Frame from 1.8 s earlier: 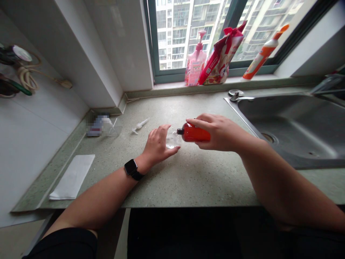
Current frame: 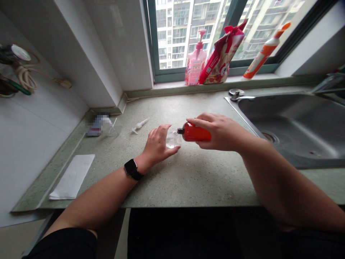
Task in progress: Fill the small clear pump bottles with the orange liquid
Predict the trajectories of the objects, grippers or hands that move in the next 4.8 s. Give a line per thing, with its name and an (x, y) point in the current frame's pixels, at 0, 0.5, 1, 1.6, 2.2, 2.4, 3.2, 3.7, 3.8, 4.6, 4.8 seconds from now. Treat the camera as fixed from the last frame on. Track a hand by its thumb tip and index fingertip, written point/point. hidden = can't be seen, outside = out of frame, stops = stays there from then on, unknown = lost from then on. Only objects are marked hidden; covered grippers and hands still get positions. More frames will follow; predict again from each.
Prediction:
amber bottle: (196, 132) (196, 132) (196, 132) (196, 132) (195, 132) (195, 132) (197, 126) (196, 120) (195, 120) (190, 122) (189, 122)
small clear square bottle: (173, 140) (173, 139) (173, 139) (173, 139) (173, 140) (173, 140) (170, 136) (164, 132) stops
left hand: (178, 146)/(172, 126) (179, 146)/(172, 126) (179, 146)/(172, 126) (178, 146)/(173, 126) (179, 146)/(173, 126) (179, 146)/(172, 126) (175, 144)/(168, 124) (169, 140)/(160, 121) stops
right hand: (198, 140)/(186, 123) (198, 140)/(186, 122) (198, 139)/(186, 122) (198, 140)/(186, 122) (198, 140)/(186, 122) (197, 139)/(186, 122) (195, 134)/(194, 103) (193, 128)/(203, 96) (192, 128)/(202, 97) (188, 129)/(195, 102) (187, 130)/(194, 103)

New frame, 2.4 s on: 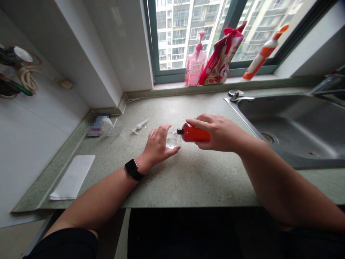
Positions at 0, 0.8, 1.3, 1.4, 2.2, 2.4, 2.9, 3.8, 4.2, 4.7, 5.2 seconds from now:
amber bottle: (195, 132) (197, 127) (196, 120) (195, 121) (190, 123) (189, 123) (188, 121) stops
small clear square bottle: (173, 140) (170, 136) (164, 132) stops
left hand: (179, 147)/(172, 126) (175, 145)/(168, 124) (170, 141)/(160, 122) (169, 141)/(160, 121) (170, 139)/(160, 120) (170, 138)/(160, 120) (170, 139)/(160, 120) (141, 119)/(136, 110) (86, 142)/(88, 142) (82, 161)/(85, 159) (74, 160)/(78, 160)
right hand: (197, 140)/(186, 123) (195, 135)/(194, 104) (193, 129)/(203, 97) (192, 129)/(202, 98) (188, 130)/(195, 102) (187, 130)/(194, 103) (186, 130)/(193, 103) (193, 138)/(183, 136) (188, 145)/(179, 146) (186, 146)/(178, 147) (185, 146)/(181, 148)

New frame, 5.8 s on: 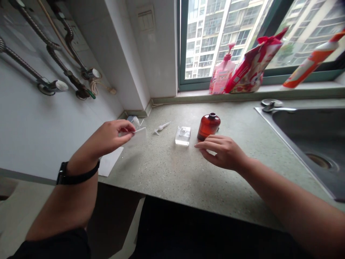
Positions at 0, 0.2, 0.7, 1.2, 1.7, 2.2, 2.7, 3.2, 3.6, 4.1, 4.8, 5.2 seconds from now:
small clear square bottle: (183, 136) (183, 136) (183, 136) (183, 136) (183, 136) (183, 136) (183, 136) (183, 136) (183, 136) (183, 136) (190, 138) (189, 138)
white paper tissue: (137, 137) (164, 134) (202, 139) (198, 132) (194, 138) (195, 140) (194, 148) (196, 142) (201, 136) (205, 128) (203, 134) (200, 134)
left hand: (134, 135)/(134, 135) (165, 134)/(161, 133) (194, 136)/(188, 135) (194, 133)/(192, 139) (184, 131)/(184, 131) (189, 135)/(189, 131) (195, 141)/(192, 145) (192, 139)/(192, 140) (183, 129)/(180, 122) (183, 143)/(180, 129) (193, 149)/(189, 130) (193, 148)/(190, 131)
right hand: (201, 149)/(195, 150) (195, 153)/(190, 137) (196, 144)/(195, 140) (203, 132)/(201, 134) (209, 134)/(205, 133) (200, 136)/(203, 131) (196, 143)/(195, 142) (196, 141)/(192, 141) (203, 133)/(200, 135) (208, 129)/(204, 126) (201, 138)/(195, 133) (199, 139)/(193, 136)

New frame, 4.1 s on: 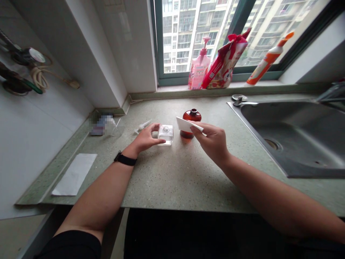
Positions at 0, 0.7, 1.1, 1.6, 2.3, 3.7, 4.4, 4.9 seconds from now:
small clear square bottle: (165, 135) (173, 136) (172, 136) (170, 136) (171, 136) (172, 140) (170, 134) (163, 129)
white paper tissue: (188, 126) (186, 132) (183, 132) (183, 132) (185, 135) (185, 138) (187, 142) (185, 139)
left hand: (166, 142)/(163, 127) (177, 148)/(172, 128) (176, 147)/(173, 129) (175, 145)/(170, 128) (176, 146)/(171, 129) (178, 149)/(173, 132) (176, 143)/(167, 128) (165, 136)/(156, 125)
right hand: (191, 127)/(187, 123) (185, 137)/(177, 131) (182, 137)/(176, 135) (182, 136)/(177, 134) (186, 135)/(181, 133) (184, 135)/(179, 137) (184, 136)/(182, 137) (188, 133)/(184, 131)

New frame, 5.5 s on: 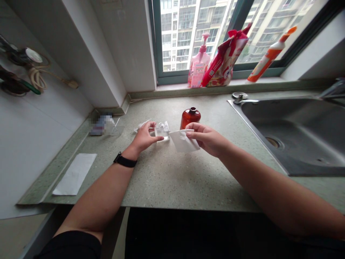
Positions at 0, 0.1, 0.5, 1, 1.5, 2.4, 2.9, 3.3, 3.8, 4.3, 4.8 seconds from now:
white paper tissue: (184, 140) (183, 140) (184, 142) (180, 139) (139, 129) (107, 152) stops
white pump head with tube: (140, 126) (140, 126) (140, 126) (140, 126) (140, 126) (140, 126) (143, 124) (142, 125) (139, 116) (145, 113) (148, 115)
left hand: (164, 139)/(157, 126) (164, 143)/(156, 121) (175, 138)/(172, 135) (173, 134)/(166, 136) (131, 120)/(125, 123) (128, 132)/(125, 130) (144, 128)/(139, 124) (140, 128)/(140, 125) (142, 117)/(140, 114) (147, 117)/(139, 106) (150, 119)/(145, 109)
right hand: (184, 135)/(187, 133) (184, 135)/(187, 133) (185, 136)/(187, 134) (185, 130)/(189, 135) (185, 132)/(184, 134) (181, 137)/(179, 140) (181, 138)/(179, 142) (178, 143)/(177, 145) (179, 144)/(177, 145) (179, 144)/(176, 145) (180, 140)/(176, 139)

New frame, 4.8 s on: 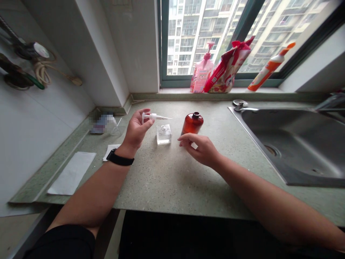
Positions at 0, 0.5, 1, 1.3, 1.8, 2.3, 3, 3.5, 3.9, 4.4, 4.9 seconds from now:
white pump head with tube: (153, 117) (159, 119) (164, 121) (171, 113) (169, 116) (163, 124) (162, 129) (166, 132) stops
left hand: (154, 121)/(149, 111) (160, 124)/(152, 107) (164, 128)/(151, 109) (166, 133)/(158, 117) (165, 140)/(160, 128) (162, 143)/(157, 130) (164, 143)/(159, 128) stops
right hand: (182, 143)/(178, 143) (162, 120)/(159, 111) (163, 125)/(161, 119) (169, 117)/(171, 111) (167, 119)/(168, 116) (162, 126)/(162, 123) (164, 134)/(163, 129) stops

